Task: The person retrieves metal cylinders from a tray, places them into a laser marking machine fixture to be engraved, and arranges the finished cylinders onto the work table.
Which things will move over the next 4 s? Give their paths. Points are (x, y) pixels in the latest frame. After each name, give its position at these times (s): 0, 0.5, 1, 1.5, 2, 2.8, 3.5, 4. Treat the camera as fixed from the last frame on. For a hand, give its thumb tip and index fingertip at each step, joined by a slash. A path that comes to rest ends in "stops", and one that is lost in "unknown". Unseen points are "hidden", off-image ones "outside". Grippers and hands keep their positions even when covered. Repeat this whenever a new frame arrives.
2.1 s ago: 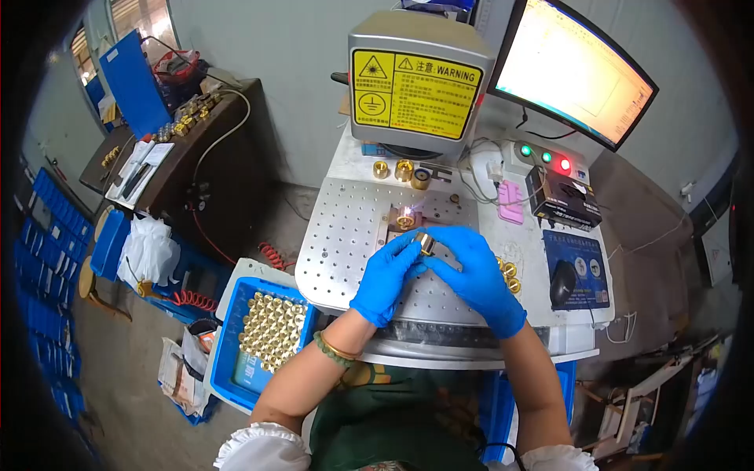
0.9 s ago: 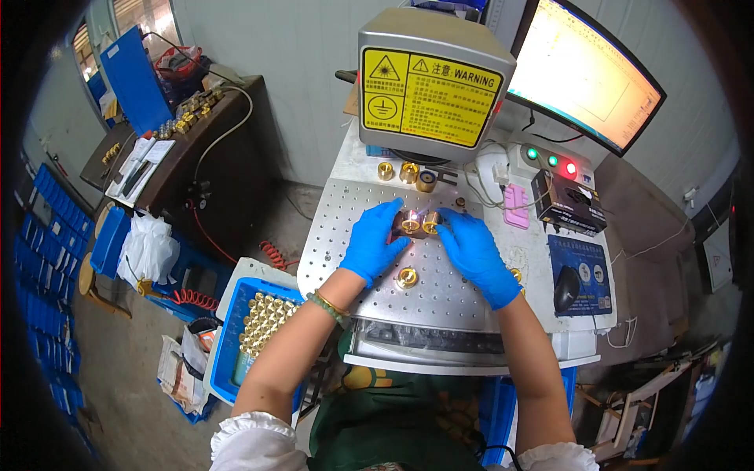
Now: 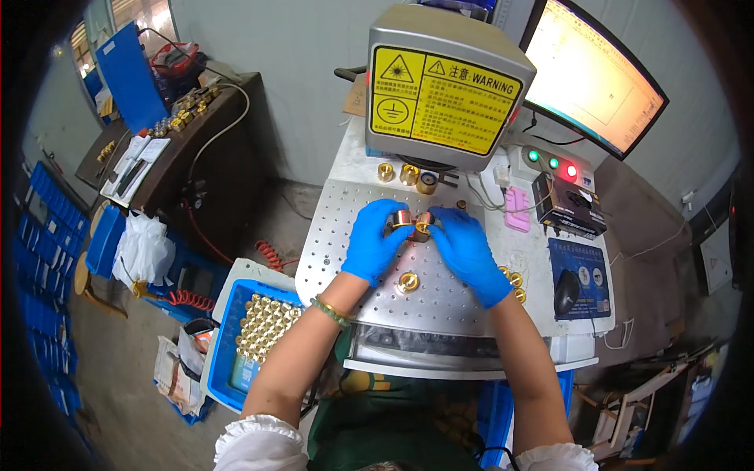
brass cylinder: (402, 219) (389, 280) stops
brass cylinder: (424, 223) (412, 227) (412, 227) (412, 227) (412, 227) (412, 227) (400, 214) (374, 289)
brass cylinder: hidden hidden hidden (423, 259) (418, 259) (432, 226) (426, 223) (412, 226)
left hand: (408, 230)/(401, 205) (394, 290)/(394, 264) (399, 292)/(398, 261) (402, 295)/(398, 262) (393, 264)/(386, 231) (401, 235)/(388, 204) (410, 229)/(403, 202) (378, 302)/(381, 264)
right hand: (433, 227)/(434, 214) (456, 229)/(455, 206) (502, 284)/(499, 276) (432, 268)/(424, 256) (427, 256)/(424, 249) (439, 235)/(439, 216) (433, 227)/(434, 213) (427, 237)/(429, 209)

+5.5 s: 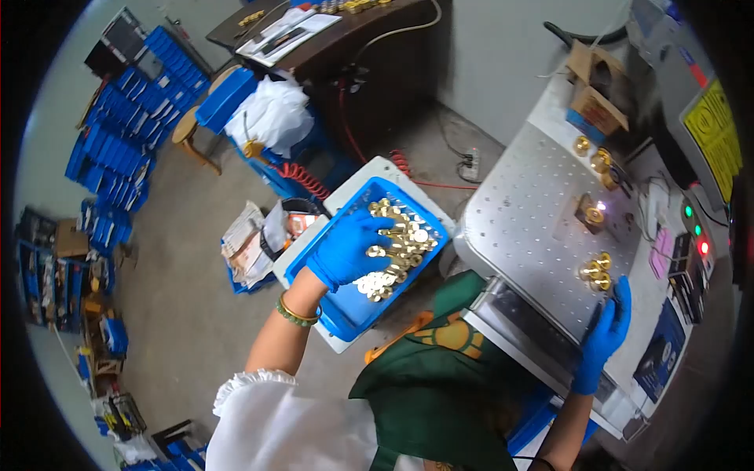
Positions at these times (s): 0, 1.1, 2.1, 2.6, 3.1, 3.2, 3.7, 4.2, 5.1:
brass cylinder: (595, 215) (595, 215) (587, 198) (574, 259) stops
brass cylinder: (590, 271) (591, 270) (600, 211) (593, 213) stops
brass cylinder: (603, 260) (603, 260) (603, 260) (603, 260) (600, 263) (604, 260) (607, 253) (619, 244) (616, 223)
left hand: (388, 264)/(394, 249) (490, 232)/(498, 216) (587, 213)/(588, 188) (580, 274)/(584, 254) (595, 269)/(606, 230) (600, 266)/(607, 231) (603, 248)/(608, 235) (604, 240)/(603, 223) (589, 228)/(605, 189)
right hand: (610, 302)/(619, 283) (597, 284)/(603, 271) (608, 220)/(612, 210) (619, 237)/(622, 230) (608, 268)/(611, 260) (608, 270)/(610, 260) (611, 274)/(624, 245) (623, 263)/(631, 238) (620, 233)/(626, 221)

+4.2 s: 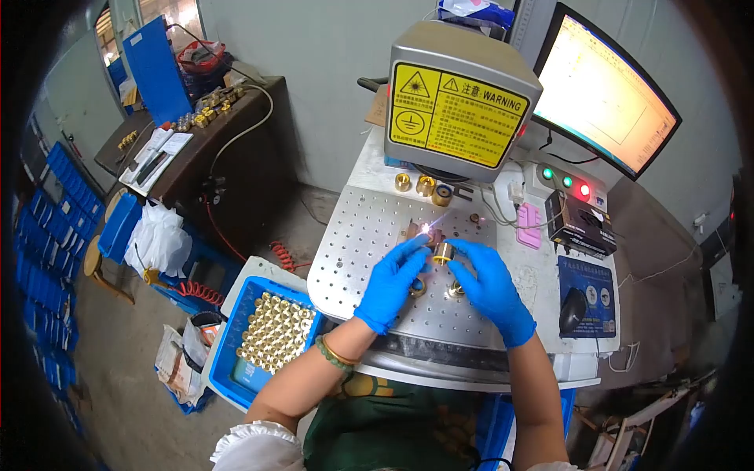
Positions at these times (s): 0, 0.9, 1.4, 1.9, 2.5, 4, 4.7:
brass cylinder: (425, 234) (424, 236) (408, 229) (399, 287) hidden (399, 286) (399, 286)
brass cylinder: (443, 253) (444, 234) (432, 232) (424, 236) stops
brass cylinder: (455, 290) (455, 290) (455, 290) (455, 290) (435, 273) (444, 240) (442, 236)
left hand: (424, 259)/(424, 243) (424, 251)/(424, 212) (414, 240)/(407, 216) (402, 300)/(407, 271) (440, 286)/(443, 258) (414, 252)/(415, 214) (427, 246)/(426, 216)
right hand: (453, 267)/(452, 243) (450, 241)/(454, 228) (438, 236)/(441, 224) (454, 262)/(454, 250) (450, 288)/(446, 271) (453, 246)/(454, 232) (449, 242)/(452, 230)

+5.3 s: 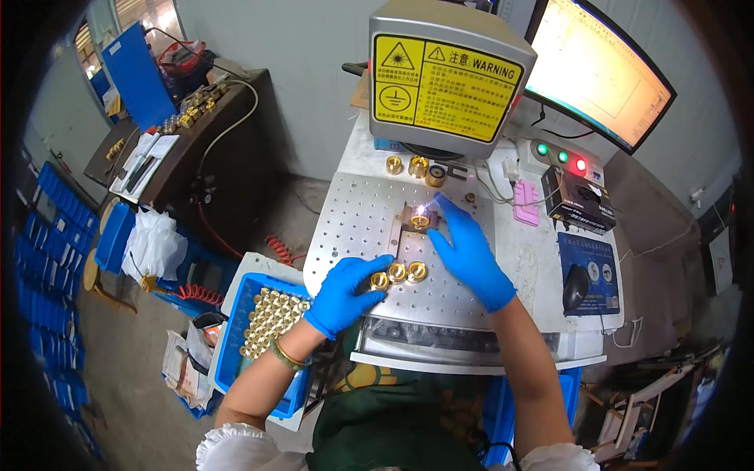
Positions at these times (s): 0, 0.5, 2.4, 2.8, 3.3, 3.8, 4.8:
white wrapping sheet: hidden (543, 415) (543, 415) (543, 415) (539, 425) (595, 417) (545, 214)
left hand: (383, 292)/(385, 259) (385, 285)/(391, 277) (265, 360)/(281, 354) (272, 303)/(257, 285) (335, 306)/(328, 280) (327, 316)/(326, 293) (362, 328)/(367, 306)
right hand: (432, 233)/(434, 205) (452, 291)/(453, 266) (594, 341)/(600, 323) (579, 412)/(581, 407) (511, 419)/(524, 416) (596, 422)/(595, 412) (490, 196)/(489, 181)

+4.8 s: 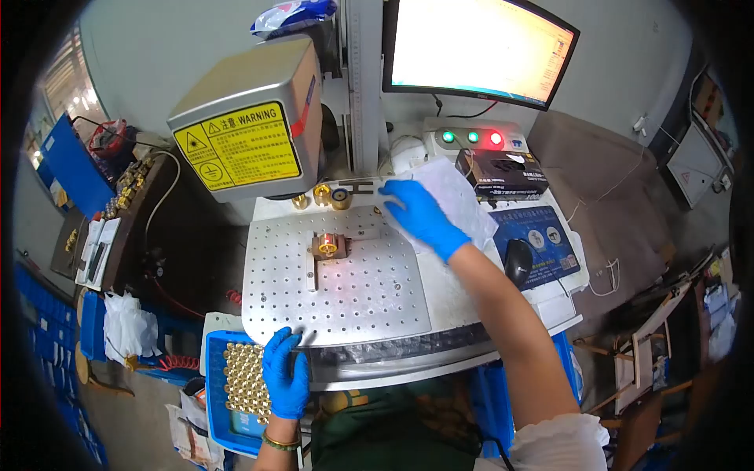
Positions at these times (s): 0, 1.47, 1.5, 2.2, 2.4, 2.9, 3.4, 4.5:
white wrapping sheet: (454, 203) (447, 217) stops
bunch of brass cylinders: hidden hidden hidden hidden hidden (522, 364) (534, 373) (378, 263)
left hand: (300, 360)/(295, 339) (329, 374)/(329, 359) (334, 375)/(335, 360) (345, 389)/(347, 376) (345, 386)/(349, 374) (347, 389)/(352, 377) (314, 376)/(320, 364) (371, 312)/(368, 280)
right hand: (391, 204)/(387, 189) (558, 362)/(558, 355) (544, 371)/(546, 362) (505, 376)/(503, 371) (506, 376)/(506, 369) (500, 379)/(498, 373) (541, 381)/(540, 368) (526, 341)/(519, 332)

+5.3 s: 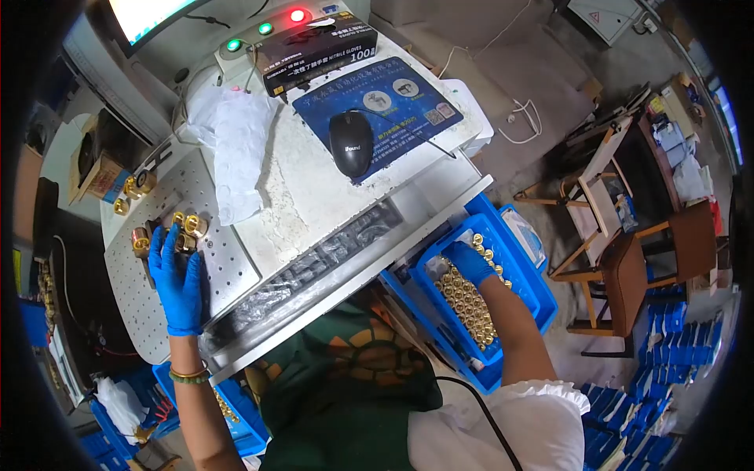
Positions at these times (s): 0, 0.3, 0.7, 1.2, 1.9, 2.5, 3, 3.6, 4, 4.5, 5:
white wrapping sheet: (237, 141) (237, 141) (237, 141) (237, 141) (237, 141) (237, 141) (237, 141) (237, 141) (250, 109) (234, 122) (234, 122)
bunch of brass cylinders: hidden hidden hidden hidden hidden (461, 252) (205, 269) (203, 258) (202, 252) stops
left hand: (190, 258)/(173, 229) (193, 263)/(174, 234) (191, 262)/(175, 235) (191, 261)/(175, 236) (190, 261)/(174, 234) (193, 264)/(163, 237) (181, 276)/(149, 238) (207, 221)/(190, 177) (213, 116)/(219, 106) (169, 158)/(169, 119) (177, 298)/(156, 274)
right hand: (446, 250)/(441, 247) (446, 251)/(443, 246) (476, 242)/(478, 239) (471, 247)/(477, 246) (447, 258)/(444, 248) (470, 257)/(459, 250) (213, 275)/(193, 275) (419, 250)/(406, 234) (481, 275)/(477, 265) (439, 289)/(436, 288) (425, 305)/(400, 286)

